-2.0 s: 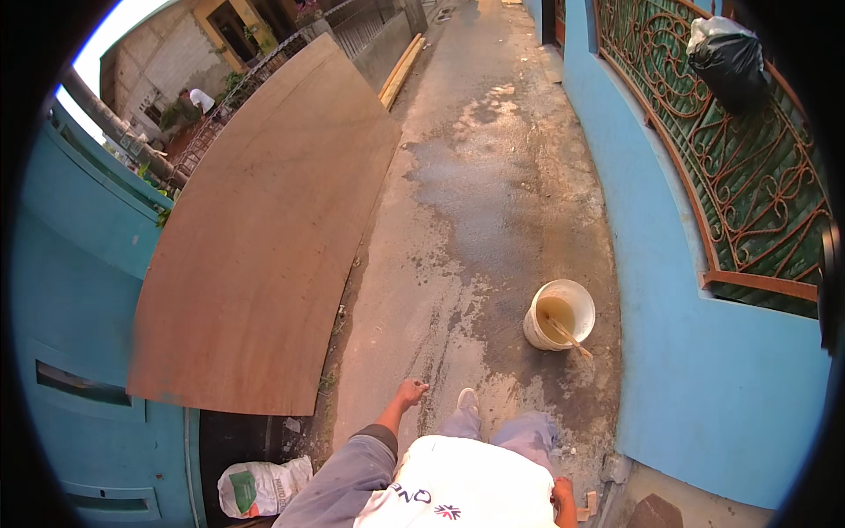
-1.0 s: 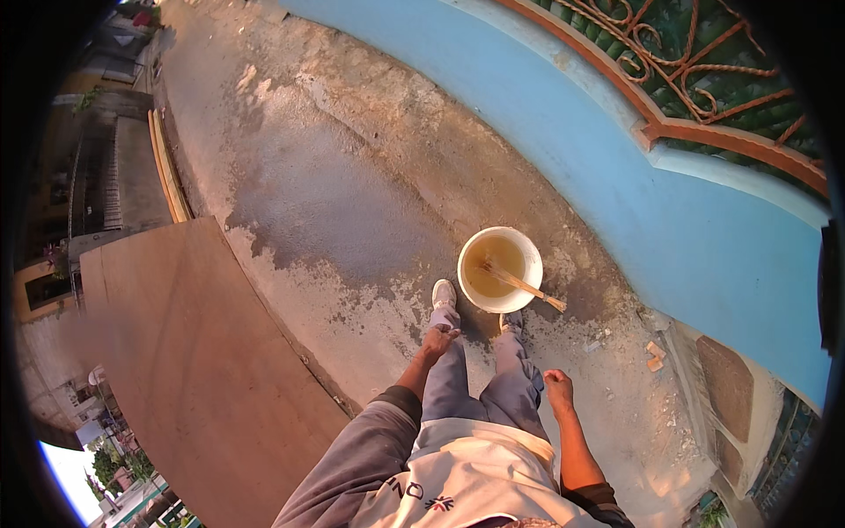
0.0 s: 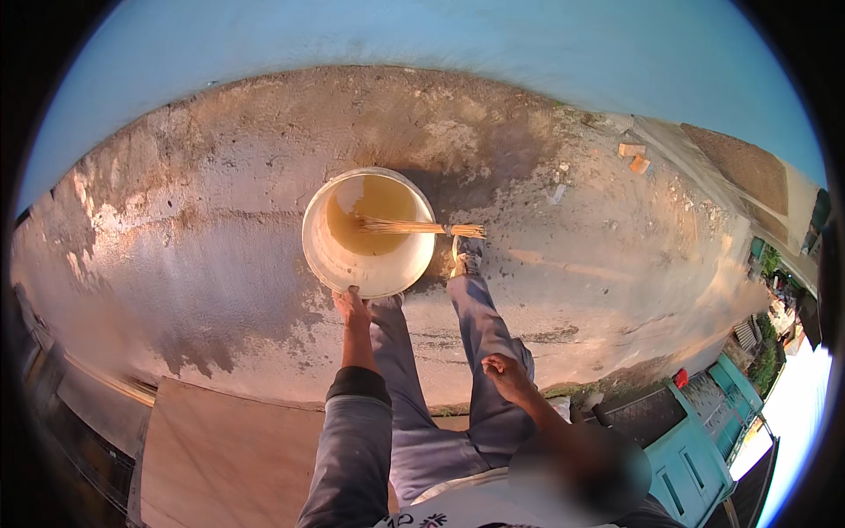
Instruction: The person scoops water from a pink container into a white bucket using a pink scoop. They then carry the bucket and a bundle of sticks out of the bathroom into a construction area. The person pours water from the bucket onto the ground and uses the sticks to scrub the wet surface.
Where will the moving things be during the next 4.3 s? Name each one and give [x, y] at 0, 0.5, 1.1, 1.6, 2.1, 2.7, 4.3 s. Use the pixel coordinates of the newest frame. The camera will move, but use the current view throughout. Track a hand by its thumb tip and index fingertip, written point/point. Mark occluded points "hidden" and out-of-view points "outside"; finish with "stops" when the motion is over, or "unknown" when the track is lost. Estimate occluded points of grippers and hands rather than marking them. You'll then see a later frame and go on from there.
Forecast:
white plastic bucket: [368, 232] [378, 207] [453, 267] [600, 379] [654, 343] [672, 340] [639, 340]
bundle of sticks: [420, 227] [430, 193] [512, 247] [669, 383] [692, 366] [706, 357] [703, 345]
left hand: [355, 287]/[344, 277] [366, 267]/[353, 266] [406, 324]/[387, 320] [498, 433]/[478, 424] [603, 382]/[596, 360] [634, 371]/[623, 352] [558, 390]/[534, 370]
right hand: [484, 366]/[483, 362] [483, 355]/[481, 350] [475, 274]/[454, 275] [491, 271]/[483, 266] [627, 275]/[616, 268] [653, 279]/[648, 267] [643, 270]/[637, 258]

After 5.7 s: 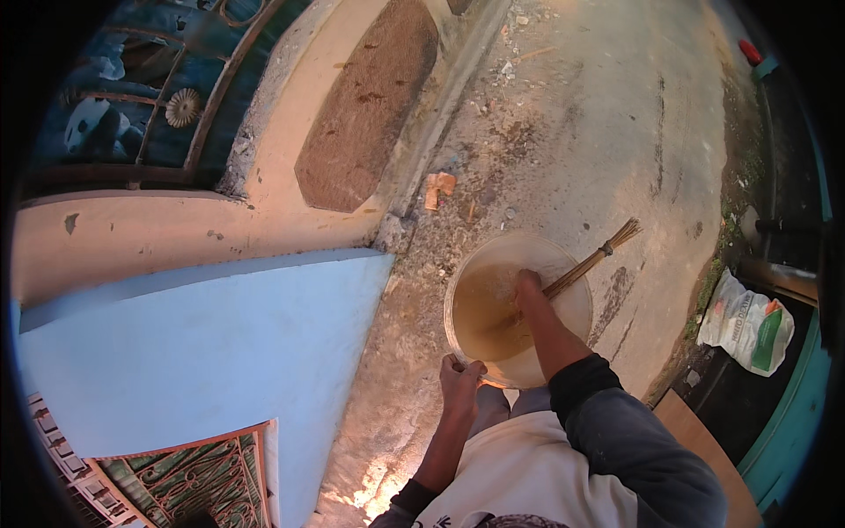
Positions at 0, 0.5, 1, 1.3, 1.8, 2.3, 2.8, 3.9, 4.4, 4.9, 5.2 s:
white plastic bucket: [515, 312] [481, 315] [429, 347] [426, 352] [442, 338] [506, 243] [582, 141] [591, 176] [590, 217] [556, 310] [547, 340]
bundle of sticks: [572, 276] [502, 260] [446, 288] [446, 299] [473, 282] [536, 187] [614, 112] [634, 156] [645, 201] [608, 291] [592, 320]
left hand: [480, 364]/[469, 360] [463, 367]/[452, 367] [422, 399]/[413, 400] [417, 404]/[411, 405] [433, 387]/[421, 388] [487, 297]/[472, 300] [563, 180]/[547, 179] [573, 208]/[554, 203] [573, 253]/[551, 243] [524, 343]/[505, 333] [519, 379]/[501, 368]
right hand: [515, 269]/[507, 271] [478, 289]/[472, 294] [440, 319]/[434, 326] [419, 309]/[407, 315] [453, 308]/[444, 311] [491, 238]/[484, 242] [568, 154]/[559, 156] [577, 188]/[570, 185] [580, 221]/[572, 216] [542, 294]/[530, 296] [592, 290]/[580, 286]

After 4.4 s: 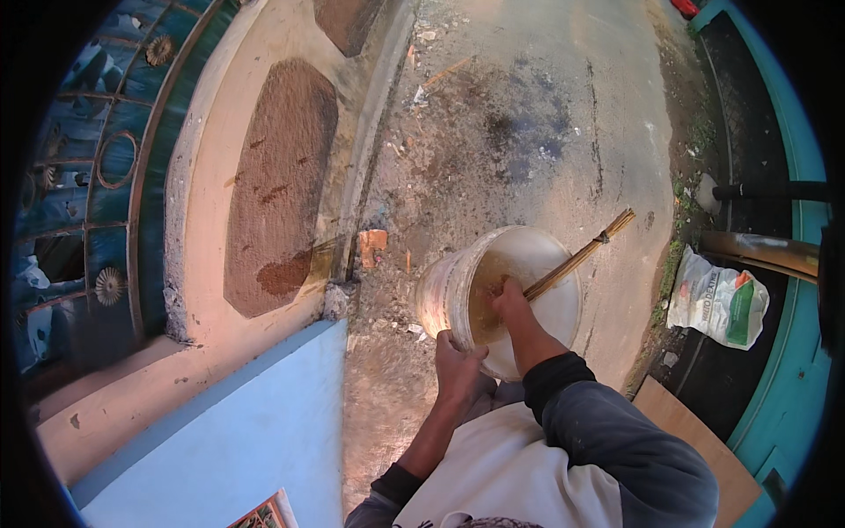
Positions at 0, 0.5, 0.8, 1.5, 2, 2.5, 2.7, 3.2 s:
white plastic bucket: [500, 302] [486, 385] [485, 408] [563, 418] [534, 435] [486, 480] [485, 494] [478, 513]
bundle of sticks: [564, 268] [537, 356] [527, 381] [617, 395] [578, 400] [510, 455] [513, 472] [485, 488]
left hand: [484, 349]/[463, 339] [459, 423]/[443, 413] [465, 447]/[448, 438] [539, 451]/[523, 441] [531, 465]/[509, 457] [493, 501]/[480, 498] [491, 514]/[477, 510] outside
right hand: [507, 272]/[498, 268] [482, 351]/[471, 355] [525, 350]/[511, 350] [578, 359]/[568, 359] [544, 376]/[534, 383] [510, 421]/[500, 424] [492, 429]/[489, 436] [477, 472]/[472, 475]

